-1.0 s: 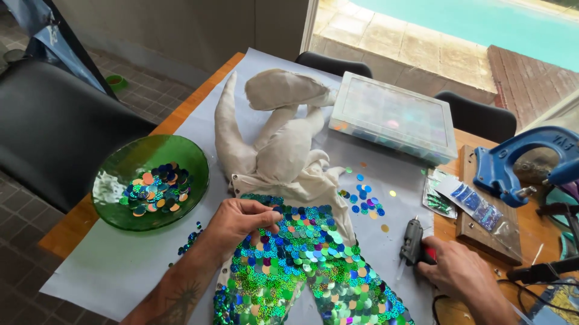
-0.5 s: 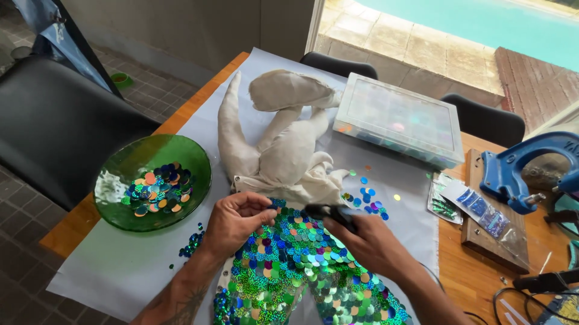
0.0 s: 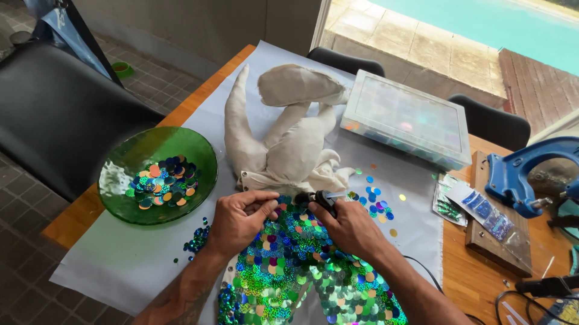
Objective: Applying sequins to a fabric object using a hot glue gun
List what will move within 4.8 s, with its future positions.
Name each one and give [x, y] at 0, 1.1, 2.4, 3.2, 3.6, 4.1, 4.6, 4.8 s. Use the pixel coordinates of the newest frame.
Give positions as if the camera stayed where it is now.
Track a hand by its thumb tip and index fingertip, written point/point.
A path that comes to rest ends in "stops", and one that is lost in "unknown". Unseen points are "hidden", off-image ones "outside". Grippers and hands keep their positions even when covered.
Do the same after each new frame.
black and grey hot glue gun: [322, 202] [406, 232] [439, 250] stops
left hand: [277, 201]/[280, 195] [278, 204]/[277, 198] [262, 192]/[263, 191] [272, 196]/[263, 201] [267, 177]/[293, 185] [256, 170]/[290, 183] [250, 175]/[284, 180] [250, 176]/[284, 181]
right hand: [309, 204]/[329, 227] [411, 244]/[416, 249] [295, 210]/[295, 208] [297, 200]/[300, 204] [312, 222]/[310, 210] [287, 232]/[303, 200] [286, 234]/[302, 199] [291, 239]/[305, 200]

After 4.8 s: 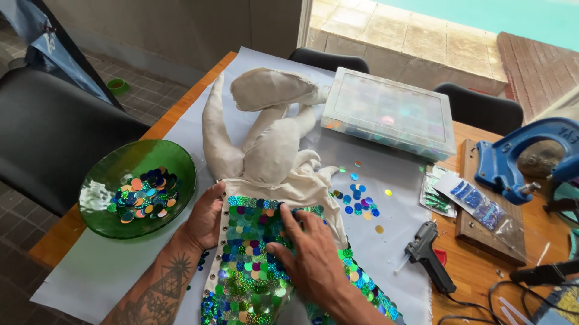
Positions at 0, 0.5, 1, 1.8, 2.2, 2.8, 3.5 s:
black and grey hot glue gun: [424, 247] [424, 247] [424, 247] [424, 247] [424, 247] [424, 247] [387, 219]
left hand: [225, 185]/[263, 186] [242, 192]/[265, 186] [251, 210]/[232, 214] [249, 211]/[238, 210] [248, 212]/[237, 211] [249, 210]/[243, 203] [244, 204]/[227, 211]
right hand: [270, 244]/[284, 204] [419, 239]/[428, 230] [383, 250]/[367, 227] [275, 243]/[279, 215] [270, 243]/[282, 213] [339, 254]/[331, 229] [390, 232]/[383, 247]

